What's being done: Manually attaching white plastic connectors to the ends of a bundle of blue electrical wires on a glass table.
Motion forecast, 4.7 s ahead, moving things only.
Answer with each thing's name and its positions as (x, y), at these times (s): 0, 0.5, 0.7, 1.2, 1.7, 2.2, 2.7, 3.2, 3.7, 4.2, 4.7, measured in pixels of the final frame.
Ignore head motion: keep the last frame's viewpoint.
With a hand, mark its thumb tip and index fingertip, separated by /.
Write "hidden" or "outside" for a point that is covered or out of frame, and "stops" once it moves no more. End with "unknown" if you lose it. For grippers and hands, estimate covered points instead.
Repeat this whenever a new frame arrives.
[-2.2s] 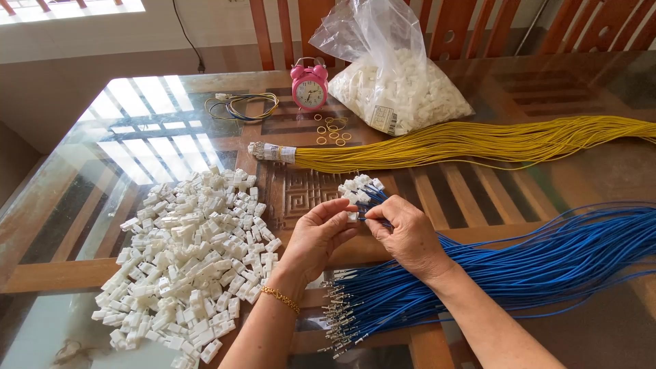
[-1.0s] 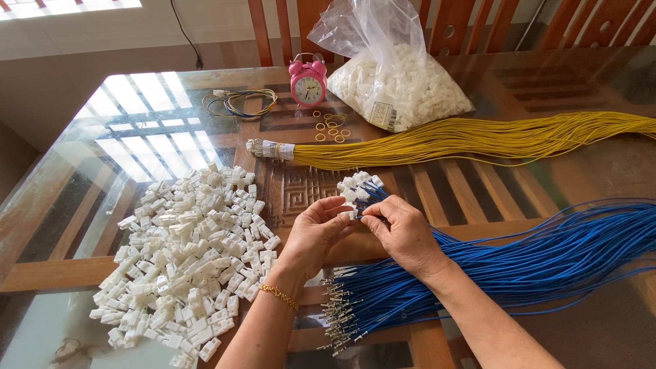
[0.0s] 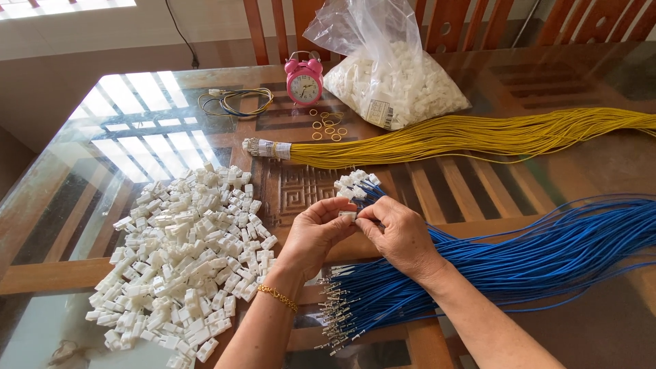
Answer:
bundle of blue wires with white connectors: (373, 193) (377, 202) (375, 201) (394, 179) (388, 191) stops
single blue wire: hidden hidden hidden hidden hidden hidden hidden (355, 236) (359, 215) stops
left hand: (352, 217)/(347, 199) (322, 203)/(318, 186) (348, 218)/(351, 203) (395, 281)/(397, 268) (273, 231)/(272, 236) (333, 219)/(337, 209) (320, 197)/(326, 199) (323, 197)/(330, 201) (323, 193)/(334, 202) (326, 194)/(336, 203) (329, 195)/(338, 203)
right hand: (358, 219)/(358, 221) (374, 219)/(381, 201) (376, 224)/(381, 216) (401, 191)/(404, 187) (363, 261)/(368, 265) (361, 268)/(375, 268) (360, 269)/(370, 270) (368, 246)/(367, 248) (364, 221)/(365, 218) (369, 217)/(367, 220) (370, 221)/(368, 226)

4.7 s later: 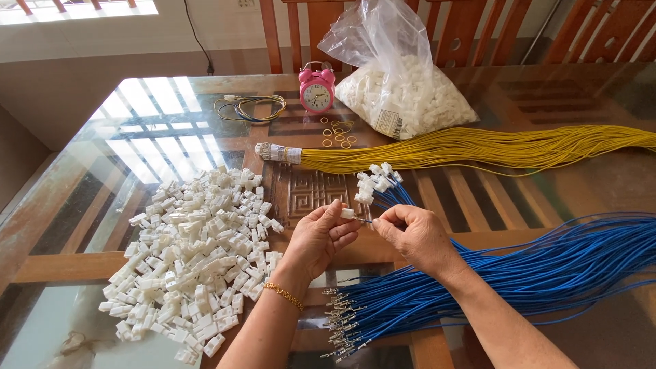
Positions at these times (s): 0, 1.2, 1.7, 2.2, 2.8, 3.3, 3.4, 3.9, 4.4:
white plastic connector: (348, 213) (355, 216) (357, 215) (365, 213) hidden hidden hidden hidden hidden
single blue wire: (368, 220) (372, 221) (373, 219) (375, 216) (384, 202) hidden hidden hidden hidden
single blue wire: hidden hidden hidden hidden hidden hidden hidden (371, 231) (370, 217)
left hand: (338, 198)/(346, 207) (349, 203)/(352, 210) (350, 201)/(353, 209) (356, 208)/(359, 207) (356, 217)/(347, 196) (283, 233)/(285, 230) (283, 233)/(284, 231) (332, 198)/(335, 198) (335, 200)/(343, 200)
right hand: (378, 225)/(375, 230) (377, 228)/(376, 233) (376, 225)/(375, 228) (376, 222)/(378, 224) (392, 205)/(389, 202) (362, 269)/(365, 272) (361, 272)/(366, 276) (378, 235)/(381, 239) (377, 219)/(375, 218)

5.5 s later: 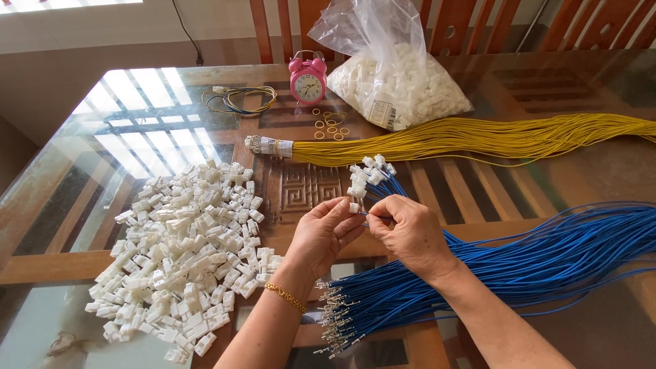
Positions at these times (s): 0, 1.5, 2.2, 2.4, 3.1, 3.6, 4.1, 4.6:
white plastic connector: (355, 207) (335, 219) (334, 220) (334, 220) hidden hidden hidden hidden
single blue wire: (365, 214) (350, 230) (359, 236) stops
single blue wire: hidden hidden hidden (347, 263) (362, 215) (362, 212) stops
left hand: (344, 199)/(348, 200) (270, 210)/(260, 196) (270, 210)/(269, 210) (279, 210)/(276, 203) (346, 221)/(348, 212) (349, 216)/(350, 215) (334, 203)/(339, 193) (349, 213)/(349, 197)
right hand: (371, 220)/(370, 221) (363, 224)/(360, 219) (353, 273)/(366, 278) (356, 251)/(365, 264) (368, 222)/(364, 226) (366, 214)/(361, 217) (376, 210)/(375, 209) (374, 211)/(372, 210)

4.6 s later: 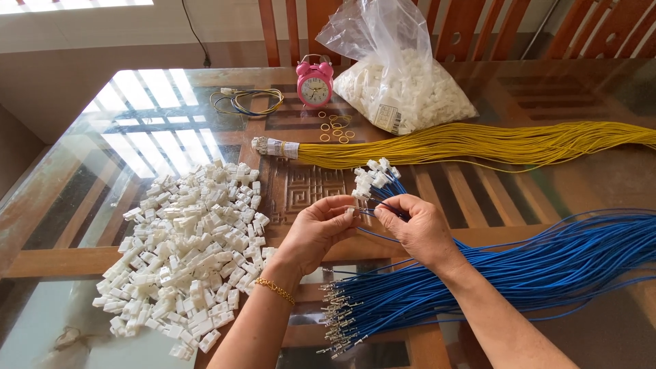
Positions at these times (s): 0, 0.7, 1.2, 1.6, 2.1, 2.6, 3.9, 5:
left hand: (353, 214)/(353, 199) (358, 222)/(351, 197) (366, 227)/(358, 200) (373, 229)/(365, 200) (285, 218)/(288, 199) (262, 219)/(261, 217) (343, 208)/(345, 200) (346, 214)/(351, 202)
right hand: (378, 213)/(376, 212) (375, 219)/(378, 220) (372, 222)/(374, 222) (371, 222)/(372, 223) (387, 203)/(381, 196) (369, 217)/(369, 219) (382, 214)/(377, 215) (379, 220)/(377, 218)

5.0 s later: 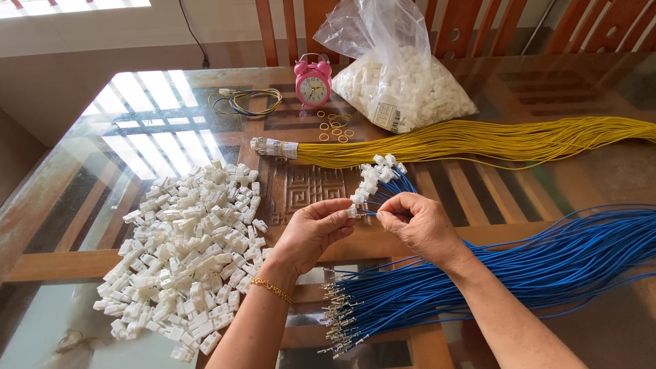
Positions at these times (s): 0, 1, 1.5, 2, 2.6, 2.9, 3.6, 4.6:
single blue wire: hidden hidden hidden hidden hidden hidden (350, 250) (374, 209)
left hand: (346, 213)/(351, 201) (352, 211)/(356, 201) (356, 213)/(359, 204) (358, 215)/(361, 204) (356, 211)/(354, 199) (278, 216)/(275, 202) (263, 214)/(260, 219) (350, 217)/(350, 201)
right hand: (379, 219)/(377, 216) (373, 218)/(374, 219) (370, 219)/(373, 220) (371, 220)/(373, 220) (373, 220)/(370, 216) (381, 212)/(377, 206) (360, 254)/(364, 259) (383, 210)/(382, 212)

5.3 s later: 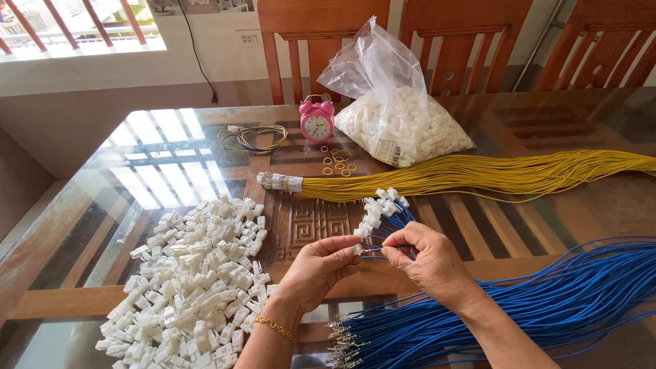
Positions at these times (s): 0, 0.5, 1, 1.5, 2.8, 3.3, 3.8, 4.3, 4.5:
single blue wire: hidden hidden hidden hidden hidden hidden (360, 309) (369, 293) (375, 285)
left hand: (352, 252)/(359, 240) (355, 251)/(362, 243) (356, 251)/(362, 244) (359, 252)/(364, 243) (306, 246)/(312, 229) (296, 314)/(298, 294) (323, 285)/(323, 269) (334, 246)/(333, 237) (336, 254)/(336, 242)
right hand: (384, 253)/(383, 251) (376, 259)/(375, 259) (377, 256)/(379, 261) (380, 253)/(380, 255) (390, 264)/(389, 255) (379, 298)/(384, 294) (365, 303)/(374, 306) (375, 295)/(377, 299) (380, 283)/(387, 291)

